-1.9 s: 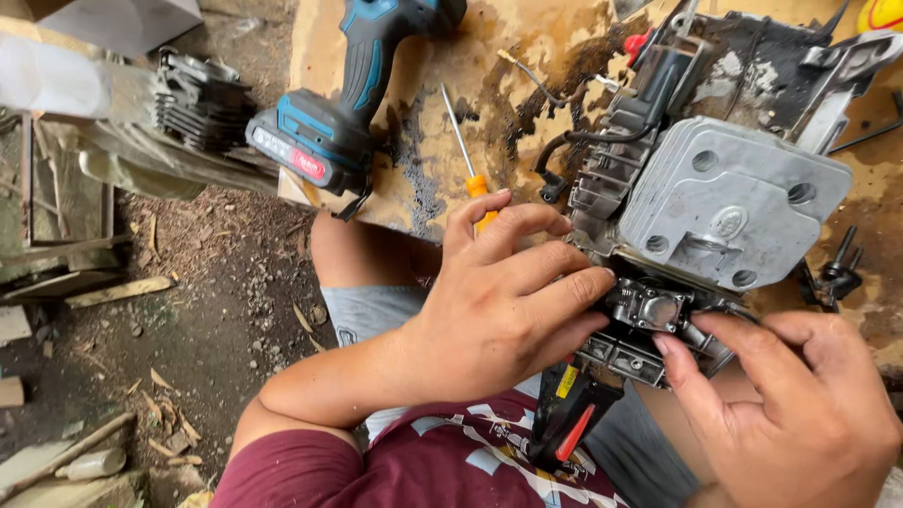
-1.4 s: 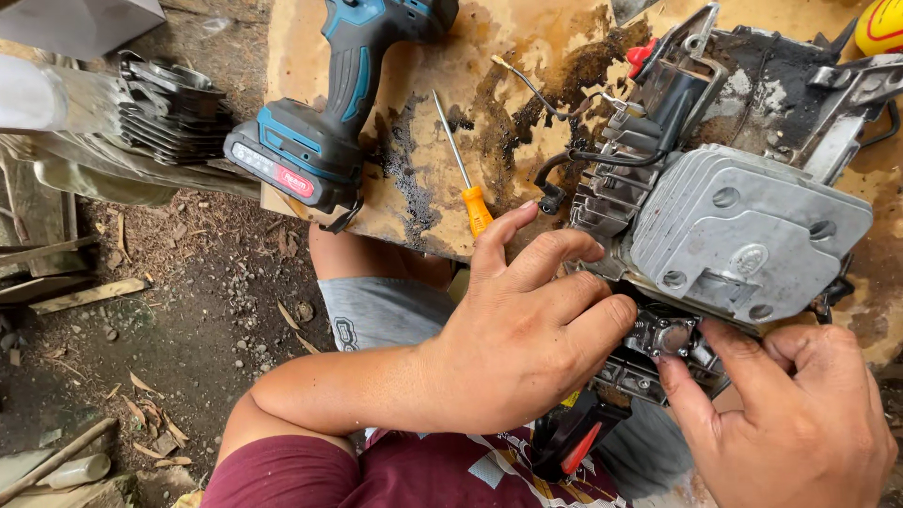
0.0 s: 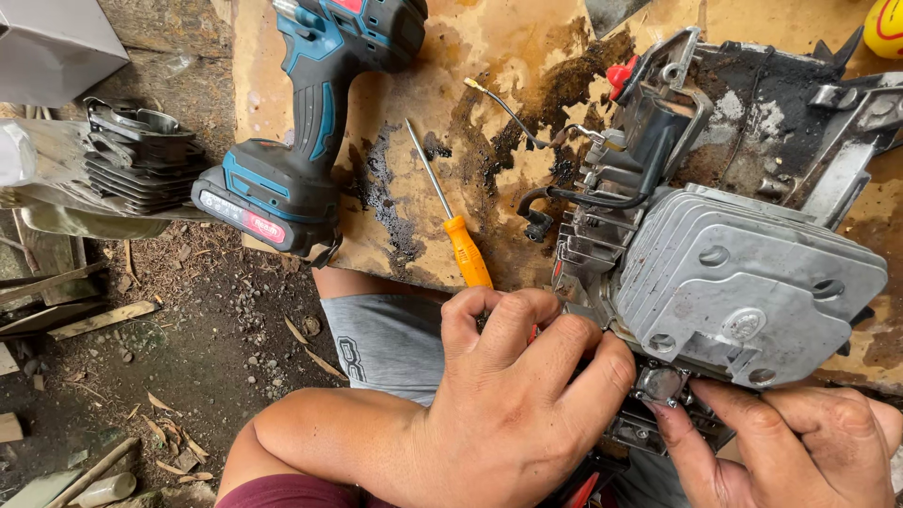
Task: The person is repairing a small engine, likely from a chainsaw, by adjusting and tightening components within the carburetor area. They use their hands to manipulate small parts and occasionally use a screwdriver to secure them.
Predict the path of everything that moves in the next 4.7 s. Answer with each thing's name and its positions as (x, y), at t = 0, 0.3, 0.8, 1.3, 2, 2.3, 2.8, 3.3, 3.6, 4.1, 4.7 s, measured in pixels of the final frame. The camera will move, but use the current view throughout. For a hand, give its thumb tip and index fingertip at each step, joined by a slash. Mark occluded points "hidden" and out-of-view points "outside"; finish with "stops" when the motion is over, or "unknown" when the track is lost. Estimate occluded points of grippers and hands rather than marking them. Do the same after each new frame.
small metal carburetor: (659, 384) (657, 377) (656, 376) (653, 366) (687, 384) (702, 386) (696, 375) (691, 373) (695, 380) (703, 375) (718, 390)
left hand: (604, 387)/(608, 353) (603, 385)/(623, 336) (610, 387)/(634, 347) (612, 379)/(632, 341) (616, 400)/(637, 389) (626, 415)/(650, 412) (618, 406)/(639, 403) (621, 400)/(651, 386) (633, 405)/(644, 327) (645, 398)/(639, 327) (644, 407)/(641, 322)
right hand: (677, 413)/(705, 392) (665, 417)/(699, 384) (660, 406)/(698, 383) (652, 391)/(704, 380) (699, 404)/(747, 387) (732, 408)/(768, 398) (720, 400)/(757, 401) (713, 401)/(761, 394) (709, 400)/(762, 395) (722, 408)/(775, 392) (755, 423)/(802, 425)

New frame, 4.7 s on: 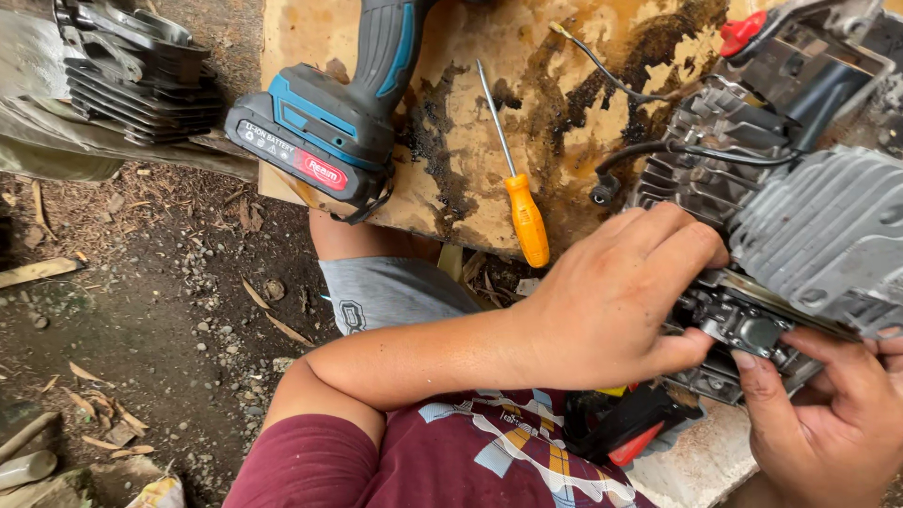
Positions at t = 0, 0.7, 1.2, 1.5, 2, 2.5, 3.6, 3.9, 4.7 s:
small metal carburetor: (745, 326) (801, 325) (770, 327) (759, 328) (750, 315) (744, 314) (737, 307) (727, 307) (719, 299)
left hand: (705, 339)/(716, 262) (723, 330)/(710, 253) (708, 332)/(695, 263) (711, 337)/(698, 256) (704, 322)/(692, 249) (714, 335)/(713, 250) (718, 319)/(757, 269) (699, 318)/(747, 264) (689, 311)/(734, 272)
right hand: (750, 357)/(790, 354) (813, 362)/(871, 340) (771, 359)/(818, 338) (751, 356)/(808, 333) (796, 345)/(815, 338) (766, 343)/(802, 329) (704, 334)/(762, 312) (701, 330)/(759, 300) (720, 338)/(755, 295)

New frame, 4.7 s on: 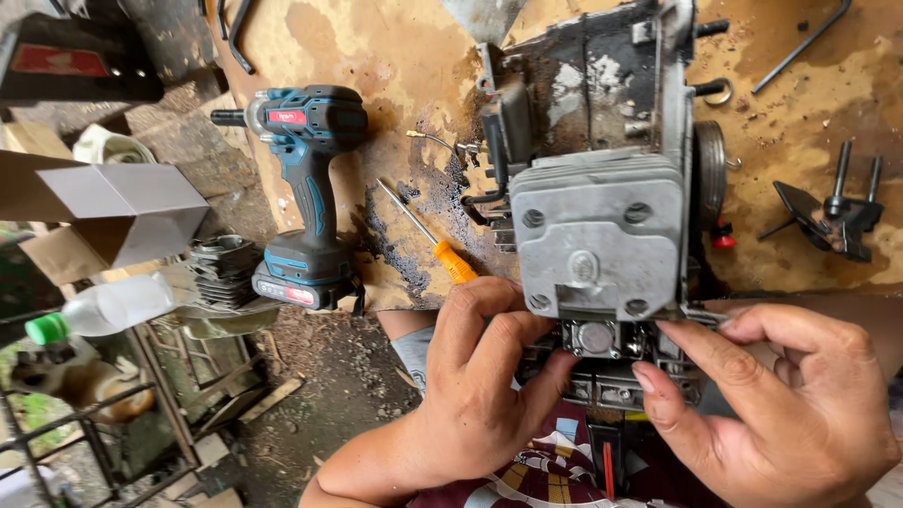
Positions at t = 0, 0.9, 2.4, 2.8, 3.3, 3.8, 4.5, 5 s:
small metal carburetor: (597, 337) (591, 319) (588, 343) (588, 333) (592, 333) (586, 347) (600, 362) (600, 360)
left hand: (560, 358)/(544, 324) (572, 336)/(560, 307) (565, 358)/(545, 335) (556, 375)/(529, 359) (558, 377)/(529, 359) (558, 379)/(535, 365) (564, 382)/(562, 380) (578, 380)/(578, 365)
right hand: (645, 371)/(665, 319) (855, 209)/(876, 171) (624, 355)/(694, 313) (654, 345)/(694, 328) (645, 346)/(685, 299) (629, 354)/(694, 324) (627, 374)/(651, 357) (622, 386)/(650, 359)

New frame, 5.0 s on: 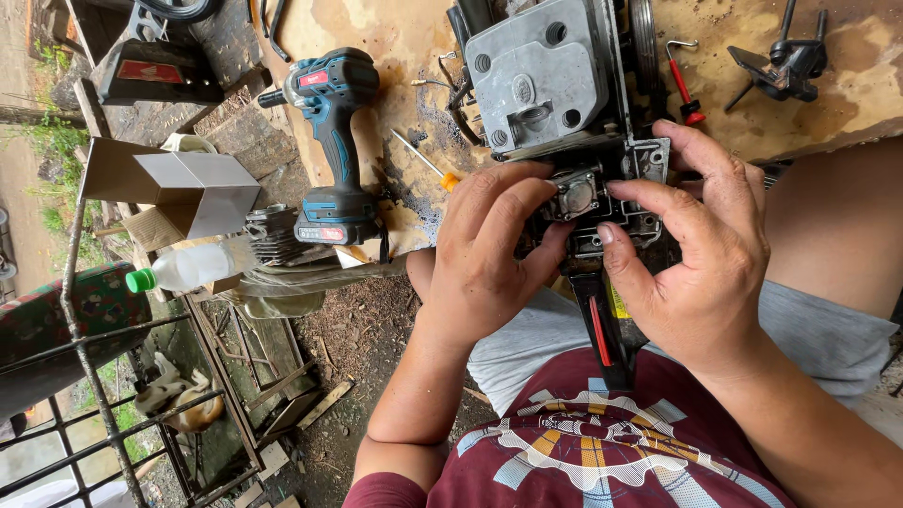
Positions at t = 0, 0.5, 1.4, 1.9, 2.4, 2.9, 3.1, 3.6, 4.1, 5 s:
left hand: (564, 229)/(548, 185) (565, 215)/(562, 162) (560, 236)/(553, 193) (564, 225)/(556, 189) (566, 222)/(564, 180) (559, 221)/(549, 178) (558, 220)/(543, 176) (555, 219)/(540, 176) (560, 222)/(547, 174) (564, 223)/(556, 185)
right hand: (603, 224)/(621, 186) (706, 218)/(716, 196) (717, 281)/(724, 245) (713, 287)/(729, 263) (698, 271)/(709, 233) (657, 225)/(636, 200) (650, 223)/(643, 205) (646, 205)/(638, 192) (624, 210)/(622, 187) (647, 230)/(629, 199)

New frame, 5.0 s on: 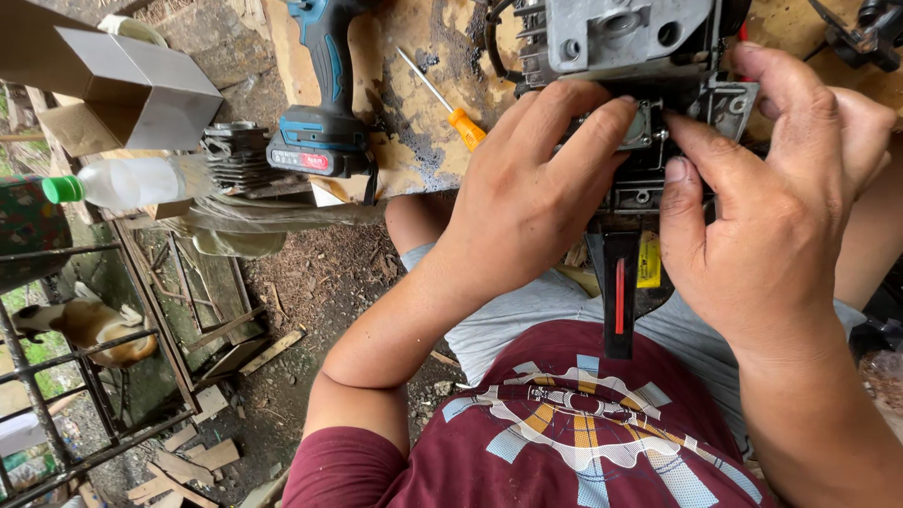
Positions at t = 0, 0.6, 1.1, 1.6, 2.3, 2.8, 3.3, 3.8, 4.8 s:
small metal carburetor: (634, 127) (634, 155) (633, 148) (621, 132) (628, 112) (621, 129) (632, 128) (632, 121) (627, 110)
left hand: (614, 158)/(625, 106) (609, 180)/(622, 140) (604, 175)/(608, 140) (594, 170)/(597, 110) (587, 143)/(609, 97) (577, 168)/(604, 111) (597, 169)/(603, 99) (601, 167)/(597, 95) (597, 158)/(591, 88)
right hand: (692, 178)/(680, 141) (805, 272)/(808, 236) (832, 265)/(836, 248) (893, 68)/(881, 52) (814, 195)/(822, 196) (823, 258)/(836, 264) (614, 356)/(617, 277) (611, 314)/(622, 267) (618, 324)/(618, 264)

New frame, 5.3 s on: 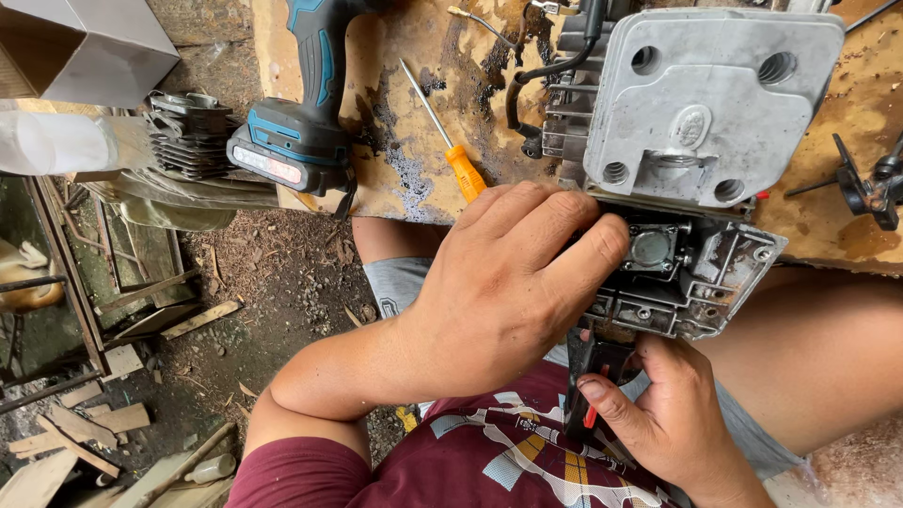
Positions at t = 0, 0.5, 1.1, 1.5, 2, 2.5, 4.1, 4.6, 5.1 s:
small metal carburetor: (650, 248) (687, 240) (686, 245) (685, 254) (661, 233) (675, 246) (679, 240) (680, 251) (647, 255)
left hand: (598, 272)/(619, 224) (628, 284)/(665, 230) (614, 289)/(686, 211) (612, 277)/(683, 222) (597, 269)/(655, 205) (612, 271)/(661, 215) (619, 266)/(639, 220) (623, 276)/(644, 228) (595, 273)/(602, 239)
right hand: (582, 379)/(601, 344) (583, 375)/(595, 345) (594, 380)/(621, 334) (706, 321)/(734, 268) (698, 298)/(721, 243) (676, 275)/(729, 251) unknown

